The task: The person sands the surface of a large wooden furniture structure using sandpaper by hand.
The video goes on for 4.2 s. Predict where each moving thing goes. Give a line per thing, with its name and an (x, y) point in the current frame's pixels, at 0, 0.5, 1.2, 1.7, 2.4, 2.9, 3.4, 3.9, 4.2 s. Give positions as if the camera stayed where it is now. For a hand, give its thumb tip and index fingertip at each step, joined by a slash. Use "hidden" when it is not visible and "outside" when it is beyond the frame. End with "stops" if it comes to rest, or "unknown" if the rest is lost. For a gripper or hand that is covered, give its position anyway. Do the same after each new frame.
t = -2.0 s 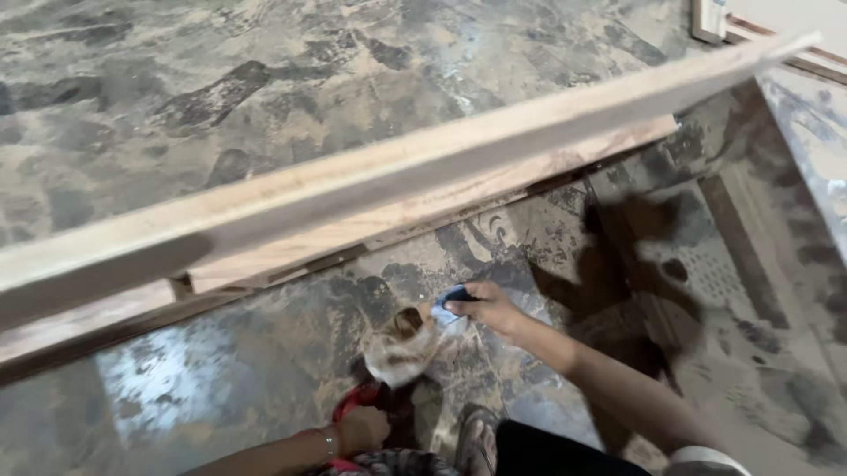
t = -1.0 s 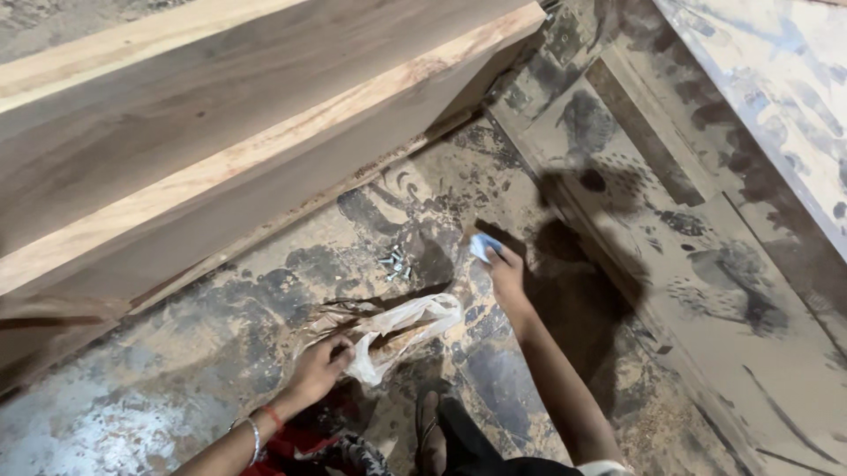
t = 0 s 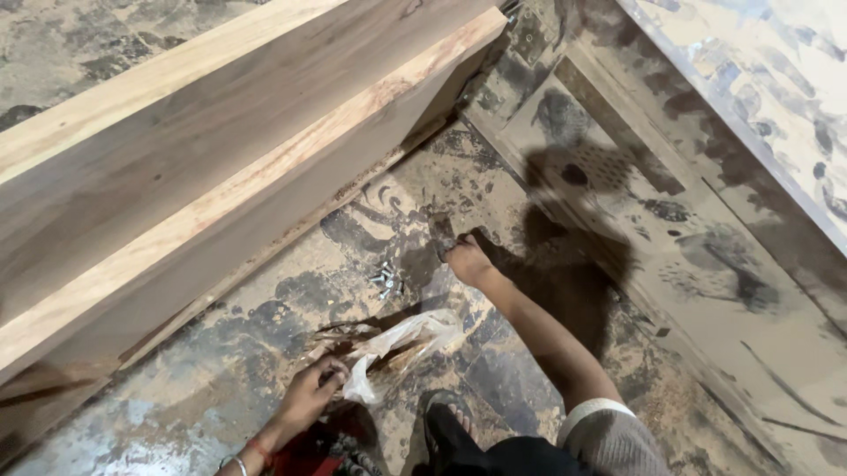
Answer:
white plastic bag of brown filler: (393, 349) (387, 349) (367, 349) (316, 303) (312, 314) (308, 330) stops
blue-handled putty scraper: (450, 247) (459, 232) (414, 330) (372, 345) (337, 384) (343, 356) (336, 350) (320, 355) (319, 355)
left hand: (343, 374)/(344, 370) (337, 372)/(338, 368) (315, 355)/(297, 339) (253, 329)/(217, 314) (294, 367)/(291, 361) (304, 381)/(296, 374) stops
right hand: (458, 260)/(454, 262) (473, 233)/(463, 225) (406, 341)/(401, 335) (376, 354)/(360, 347) (357, 385)/(332, 386) (377, 369)/(342, 361) (359, 356)/(329, 356) (340, 370)/(311, 363) (344, 369)/(318, 364)

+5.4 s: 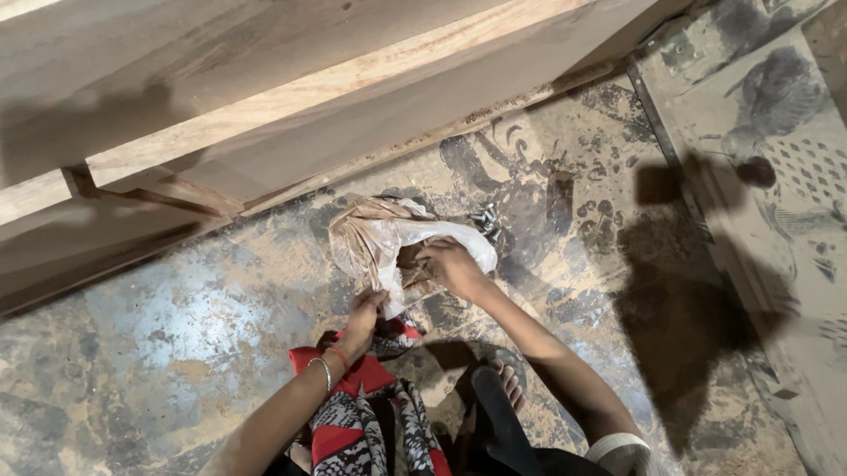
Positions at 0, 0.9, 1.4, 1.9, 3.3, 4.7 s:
blue-handled putty scraper: (431, 257) (452, 268) (432, 265) (424, 260) (468, 248) (549, 173)
left hand: (383, 289)/(389, 294) (406, 310)/(411, 305) (405, 311)/(408, 302) (401, 311)/(404, 298) (386, 410)/(409, 399) (469, 43)/outside
right hand: (444, 267)/(420, 259) (475, 263)/(448, 267) (454, 266)/(424, 257) (437, 276)/(415, 260) (475, 248)/(465, 238) (563, 173)/(548, 164)

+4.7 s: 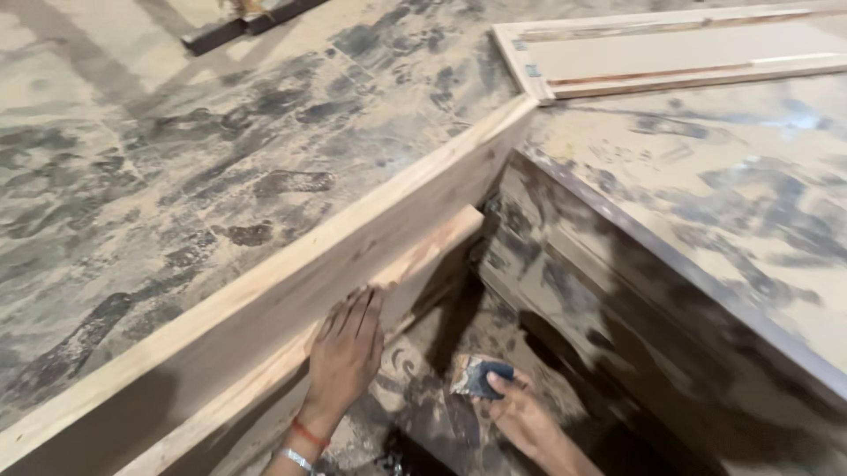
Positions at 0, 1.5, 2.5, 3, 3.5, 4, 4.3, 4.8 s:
blue-handled putty scraper: (482, 378) (520, 246) (464, 290) (426, 284) (434, 289) (378, 377) (353, 347) (366, 336)
left hand: (379, 329)/(375, 292) (382, 285)/(369, 260) (387, 276)/(391, 257) (378, 270)/(386, 247) (385, 270)/(391, 246) (224, 414)/(226, 390) (242, 406)/(232, 384) (239, 408)/(232, 387)
right hand: (492, 380)/(478, 366) (518, 261)/(526, 229) (467, 294)/(462, 270) (429, 289)/(432, 262) (440, 294)/(438, 271) (389, 384)/(368, 358) (349, 354)/(341, 338) (375, 344)/(356, 320)

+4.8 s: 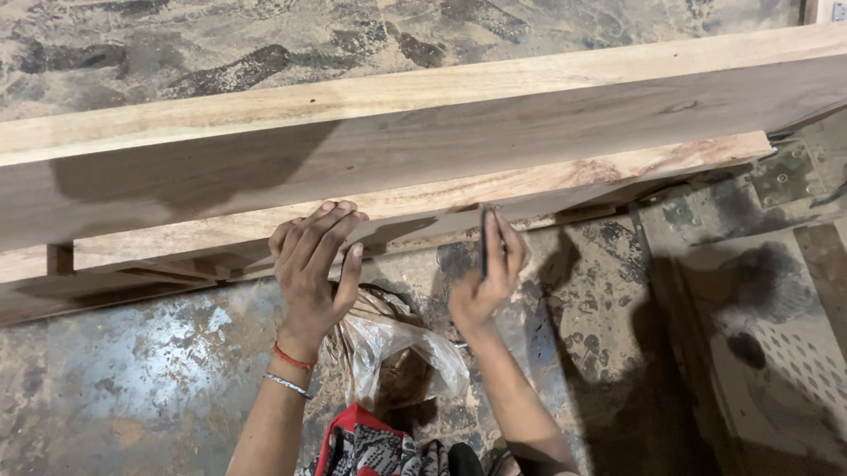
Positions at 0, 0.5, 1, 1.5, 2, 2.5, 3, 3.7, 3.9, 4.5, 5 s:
blue-handled putty scraper: (486, 241) (411, 283) (325, 296) (343, 254) (345, 266) (284, 283) (220, 288) (231, 273) (258, 278) (251, 328) (268, 321)
left hand: (356, 242)/(359, 218) (262, 278)/(269, 245) (192, 261)/(222, 224) (201, 263)/(220, 231) (201, 261)/(218, 226) (136, 270)/(173, 230) (95, 254)/(123, 228) (94, 261)/(121, 230) (97, 258)/(124, 227) (67, 261)/(109, 226) (59, 271)/(87, 235)
right hand: (485, 253)/(490, 220) (408, 287)/(395, 253) (358, 317)/(298, 279) (351, 271)/(328, 241) (341, 268)/(327, 249) (299, 295)/(279, 256) (235, 307)/(203, 269) (231, 283)/(214, 256) (249, 283)/(243, 254) (247, 343)/(244, 325) (259, 334)/(252, 323)

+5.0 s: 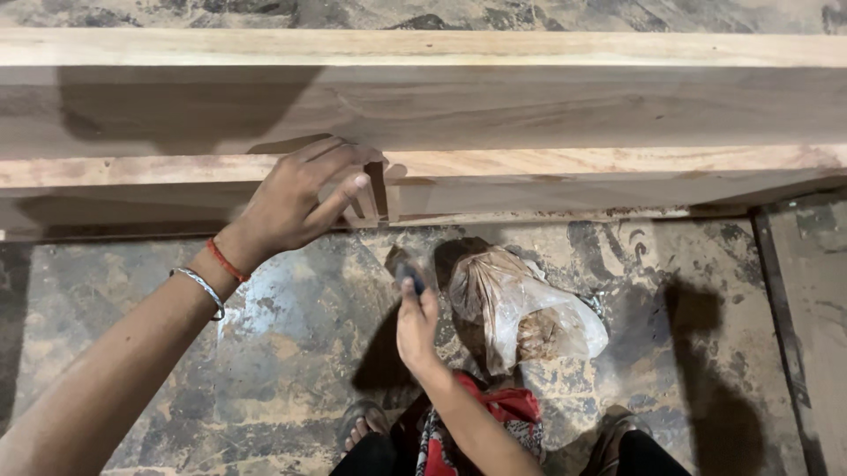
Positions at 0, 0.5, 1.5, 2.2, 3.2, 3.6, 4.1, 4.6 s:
blue-handled putty scraper: (409, 275) (362, 339) (820, 361) (725, 320) (682, 246) (702, 229) (700, 248) (631, 265)
left hand: (361, 182)/(366, 158) (411, 221)/(422, 195) (489, 241)/(503, 225) (556, 228)/(572, 219) (578, 212)/(606, 212) (586, 213)/(613, 210) (588, 225)/(617, 213) (575, 233)/(601, 232)
right hand: (401, 285)/(393, 275) (372, 334)/(364, 332) outside/(841, 373) (744, 336)/(732, 325) (677, 247)/(679, 245) (700, 229)/(700, 226) (698, 240)/(697, 237) (629, 269)/(628, 266)

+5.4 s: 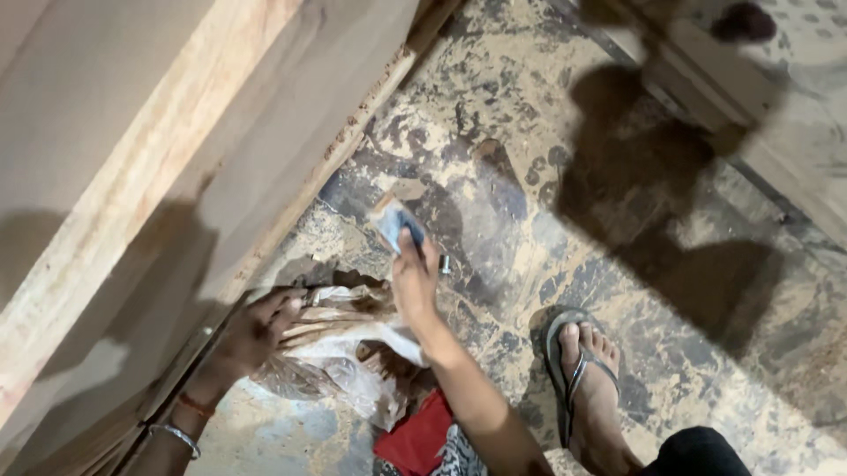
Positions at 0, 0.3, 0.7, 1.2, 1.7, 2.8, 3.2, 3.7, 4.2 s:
blue-handled putty scraper: (398, 225) (395, 205) (356, 227) (329, 239) (329, 236) (340, 228) (321, 227) (328, 271) (265, 355)
left hand: (301, 308)/(301, 296) (253, 320)/(256, 291) (251, 325)/(260, 298) (256, 323)/(261, 295) (256, 324)/(263, 295) (255, 325)/(260, 299) (256, 324)/(260, 299) (248, 328)/(253, 299) (177, 459)/(162, 421)
right hand: (404, 233)/(393, 216) (398, 213)/(390, 197) (352, 234)/(350, 227) (323, 241)/(329, 219) (325, 238)/(328, 214) (334, 244)/(341, 218) (322, 247)/(318, 216) (328, 285)/(328, 267) (273, 364)/(263, 353)

